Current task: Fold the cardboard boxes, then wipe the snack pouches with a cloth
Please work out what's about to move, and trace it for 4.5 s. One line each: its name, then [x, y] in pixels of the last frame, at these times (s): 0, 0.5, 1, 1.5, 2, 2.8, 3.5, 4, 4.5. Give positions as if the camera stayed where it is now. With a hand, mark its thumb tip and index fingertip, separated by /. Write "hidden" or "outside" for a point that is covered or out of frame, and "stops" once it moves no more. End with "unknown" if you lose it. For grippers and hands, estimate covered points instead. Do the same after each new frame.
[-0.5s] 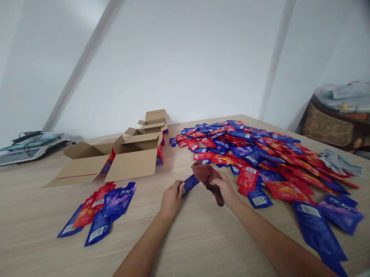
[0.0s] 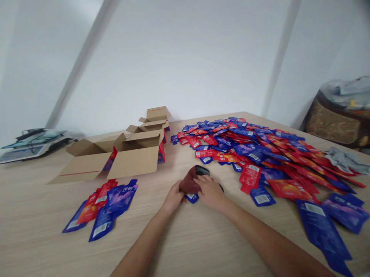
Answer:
brown and black cloth: [194, 179] [188, 189] [188, 193] [185, 197] [195, 183] [203, 175] [219, 169] [217, 169] [203, 171]
blue snack pouch: [194, 179] [197, 178] [199, 177] [193, 175] [186, 188] [135, 190] [132, 198] stops
blue snack pouch: [206, 159] [206, 159] [206, 159] [206, 159] [206, 159] [206, 159] [210, 160] [207, 170] [200, 191]
right hand: [200, 191]/[194, 179] [197, 199]/[189, 185] [199, 199]/[191, 193] [195, 208]/[184, 203] [204, 192]/[195, 186] [210, 185]/[204, 177] [220, 171]/[217, 162] [218, 172]/[215, 163] [210, 179]/[204, 172]

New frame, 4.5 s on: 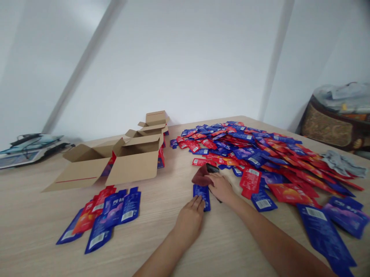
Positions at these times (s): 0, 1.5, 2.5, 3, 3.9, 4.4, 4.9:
brown and black cloth: [204, 175] [196, 184] [208, 197] [194, 193] [214, 173] [212, 173] [222, 171]
blue snack pouch: [202, 196] [198, 199] [194, 187] [187, 182] [203, 194] [153, 194] [131, 199]
left hand: [200, 213]/[207, 202] [200, 201]/[199, 196] [197, 201]/[200, 195] [195, 196]/[199, 193] [199, 199]/[197, 202] [172, 197]/[171, 203] [178, 185]/[178, 178]
right hand: [211, 184]/[205, 176] [203, 194]/[193, 188] [218, 198]/[212, 200] [204, 202]/[196, 200] [217, 179]/[212, 171] [217, 181]/[212, 173] [223, 172]/[221, 165]

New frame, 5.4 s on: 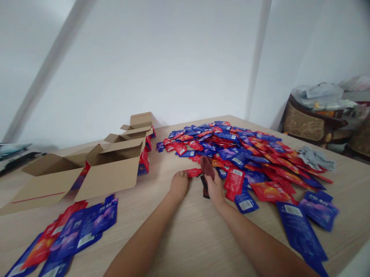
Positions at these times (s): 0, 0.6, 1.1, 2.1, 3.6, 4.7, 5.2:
brown and black cloth: [207, 172] [176, 192] [171, 198] [180, 191] [171, 196] [193, 185] [179, 186]
red snack pouch: [193, 173] [189, 180] [185, 187] [193, 186] hidden [163, 193] [165, 208]
left hand: [187, 178]/[187, 174] [181, 200]/[181, 194] [178, 199]/[180, 193] [184, 201]/[182, 196] unknown
right hand: [207, 174]/[207, 167] [180, 203]/[176, 193] [177, 210]/[172, 196] [187, 201]/[182, 194] [181, 211]/[171, 194] [194, 194]/[187, 183] [189, 200]/[178, 187]

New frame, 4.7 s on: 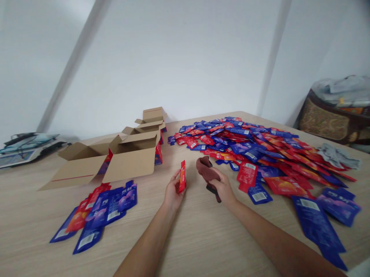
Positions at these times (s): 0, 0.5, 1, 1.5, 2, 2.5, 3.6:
brown and black cloth: [208, 173] [193, 175] [188, 197] [202, 173] [206, 170] [226, 163] [191, 180]
red snack pouch: [182, 178] [186, 189] [182, 173] [167, 180] [112, 206] [115, 209] [115, 209]
left hand: [182, 179]/[182, 171] [184, 178]/[189, 172] [184, 177]/[186, 176] [184, 184]/[182, 175] [128, 204]/[134, 191] [203, 179]/[204, 168] unknown
right hand: [209, 181]/[201, 171] [203, 188]/[193, 175] [201, 204]/[183, 204] [212, 186]/[200, 179] [214, 181]/[205, 172] [226, 166]/[229, 157] [201, 191]/[193, 184]

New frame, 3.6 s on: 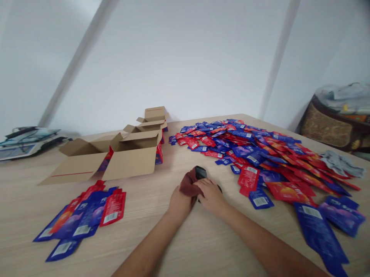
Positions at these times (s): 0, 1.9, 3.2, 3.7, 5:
brown and black cloth: [191, 182] [195, 177] [191, 182] [210, 170] [214, 168]
red snack pouch: hidden [189, 194] hidden [195, 185] hidden
right hand: [201, 193]/[192, 186] [203, 189]/[195, 178] [200, 194]/[190, 184] [214, 181]/[208, 173] [217, 174]/[213, 166]

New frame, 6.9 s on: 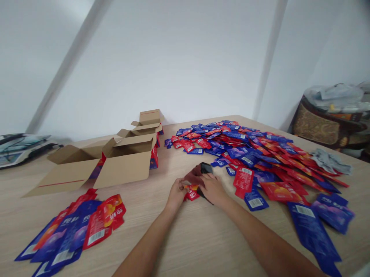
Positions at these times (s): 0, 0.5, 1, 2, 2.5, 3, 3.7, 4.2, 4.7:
brown and black cloth: [197, 175] [192, 180] [192, 177] [192, 179] [192, 182] [197, 179] [214, 171] [211, 175] [213, 170]
red snack pouch: [193, 192] [188, 195] [190, 194] [188, 197] [187, 199] [188, 195] [197, 188] [191, 183] [191, 177]
right hand: [202, 185]/[197, 179] [201, 192]/[192, 181] [202, 190]/[193, 180] [196, 190]/[191, 180] [198, 192]/[187, 180] [201, 191]/[190, 182] [214, 182]/[205, 177] [212, 186]/[202, 183] [218, 178]/[209, 170]

